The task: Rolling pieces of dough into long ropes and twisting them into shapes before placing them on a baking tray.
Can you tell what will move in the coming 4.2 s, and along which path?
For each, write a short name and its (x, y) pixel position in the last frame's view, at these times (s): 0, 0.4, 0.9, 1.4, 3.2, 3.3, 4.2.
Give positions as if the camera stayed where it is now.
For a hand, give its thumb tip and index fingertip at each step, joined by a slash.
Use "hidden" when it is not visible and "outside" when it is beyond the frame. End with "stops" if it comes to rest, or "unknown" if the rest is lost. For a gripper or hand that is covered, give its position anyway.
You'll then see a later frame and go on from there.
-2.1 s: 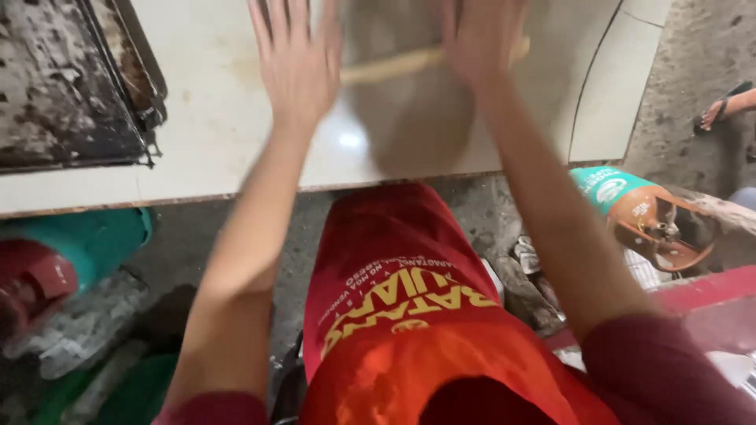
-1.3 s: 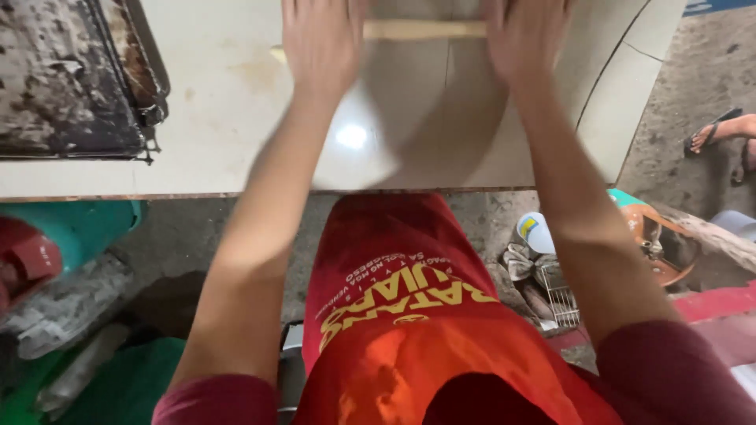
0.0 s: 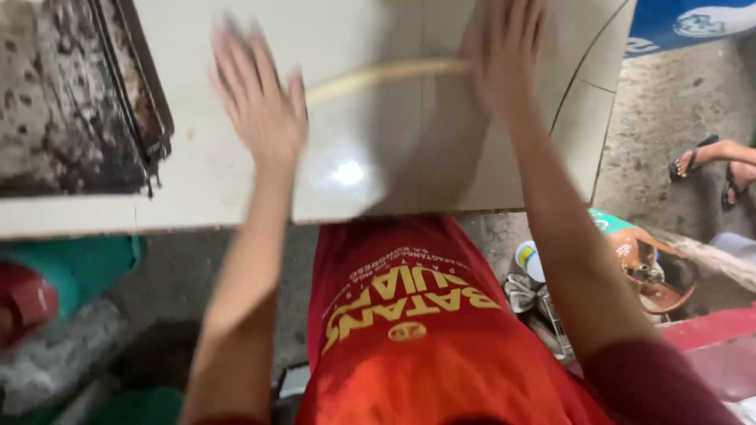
dough rope twist: (384, 72) (391, 134) (381, 36) (392, 42) (390, 125) (391, 123) (406, 102)
left hand: (299, 73)/(255, 36) (369, 182)/(360, 151) (314, 6)/outside (275, 33)/outside (344, 64)/(332, 35) unknown
right hand: (467, 77)/(487, 22) (411, 211)/(429, 158) unknown

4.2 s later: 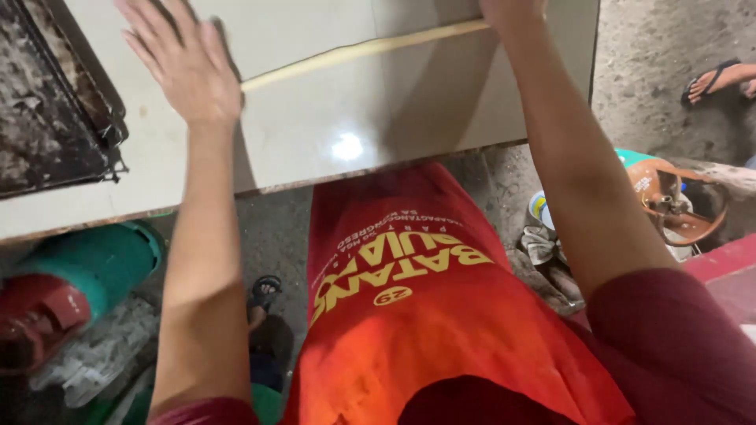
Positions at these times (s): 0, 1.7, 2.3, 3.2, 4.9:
dough rope twist: (372, 47) (374, 36) (396, 108) (335, 85) outside
left hand: (212, 38)/outside (233, 59)/(178, 23) (405, 113)/(399, 108) (293, 86)/(280, 86) outside

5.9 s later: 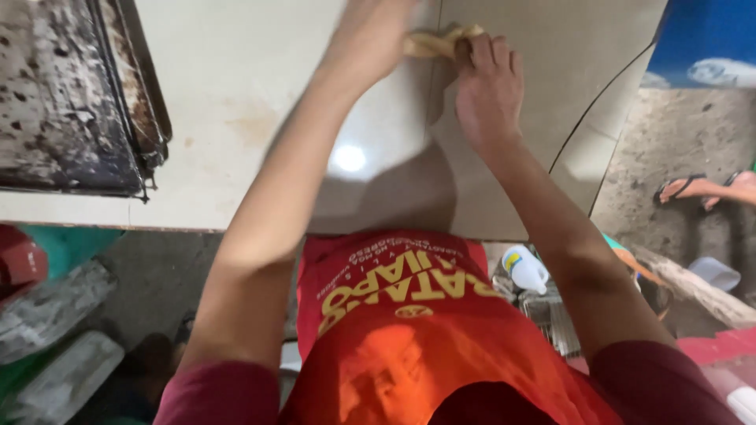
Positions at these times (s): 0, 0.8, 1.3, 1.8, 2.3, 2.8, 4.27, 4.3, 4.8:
dough rope twist: (431, 45) (176, 31) outside outside outside outside hidden hidden hidden
dough rope twist: hidden hidden hidden hidden hidden outside (365, 97) (363, 99) (336, 135)
left hand: (405, 23)/(414, 6) (108, 33)/(105, 19) outside outside outside outside (169, 192)/(169, 166) (157, 192)/(157, 167) (361, 193)/(330, 114)
right hand: (465, 64)/(462, 41) (240, 33)/(246, 16) outside outside outside outside (333, 61)/(379, 13) (333, 61)/(379, 13) (300, 104)/(352, 49)

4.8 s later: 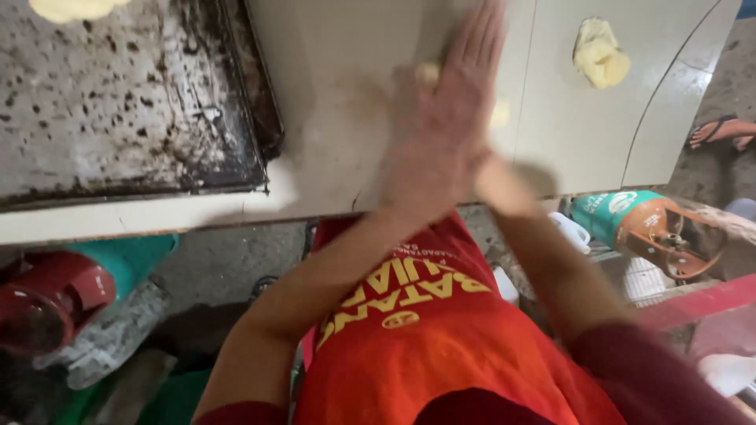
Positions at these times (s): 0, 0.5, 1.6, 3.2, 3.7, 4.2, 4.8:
dough rope twist: (463, 94) (469, 85) (457, 86) (476, 109) (498, 112) (492, 126) (491, 59)
left hand: (496, 149)/(476, 68) (458, 48)/(459, 31) (401, 69)/(395, 36) (392, 74)/(373, 33) (394, 96)/(359, 60) (405, 85)/(371, 48) (446, 65)/(409, 32)
right hand: (410, 70)/(473, 3) (438, 86)/(474, 16) unknown

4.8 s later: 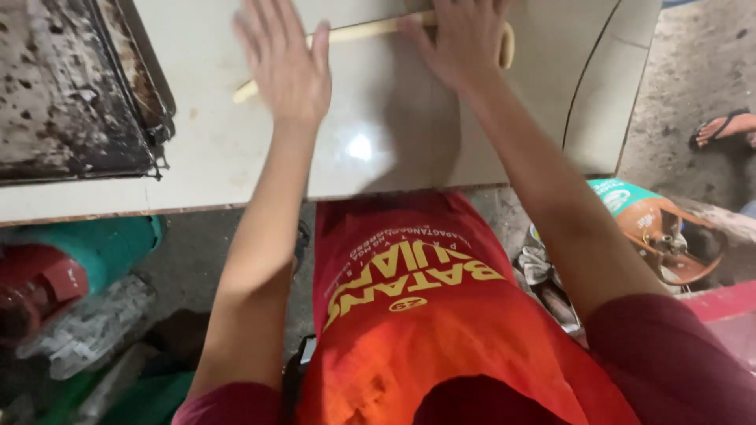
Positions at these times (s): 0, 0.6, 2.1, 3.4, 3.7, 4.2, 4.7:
dough rope twist: (372, 28) (385, 113) (389, 110) (414, 67) (420, 128) (433, 144) (344, 124)
left hand: (327, 36)/(282, 2) (299, 143)/(258, 104) (261, 133)/(227, 100) (262, 64)/(205, 25) (341, 156)/(289, 123) (450, 165)/(458, 126) (324, 136)/(312, 129)

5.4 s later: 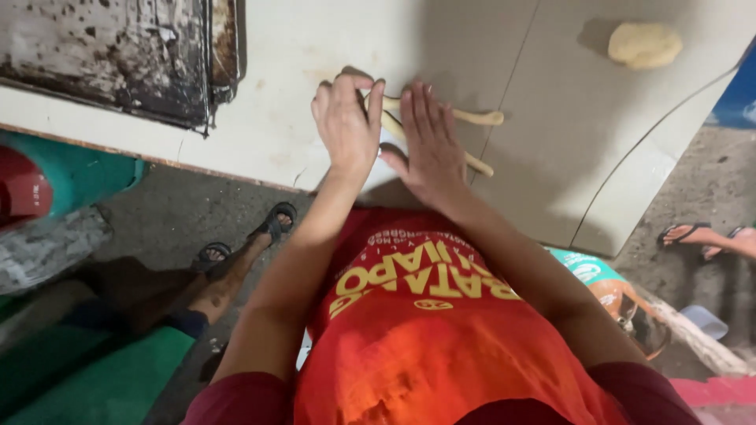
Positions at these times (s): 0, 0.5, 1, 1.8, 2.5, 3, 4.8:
dough rope twist: (399, 116) (429, 55) (457, 43) outside outside outside outside
left hand: (382, 80)/(371, 85) outside (459, 66)/(434, 7) unknown
right hand: (377, 152)/(407, 91) (425, 103)/(452, 57) (528, 53)/(539, 31) outside outside (533, 15)/outside outside

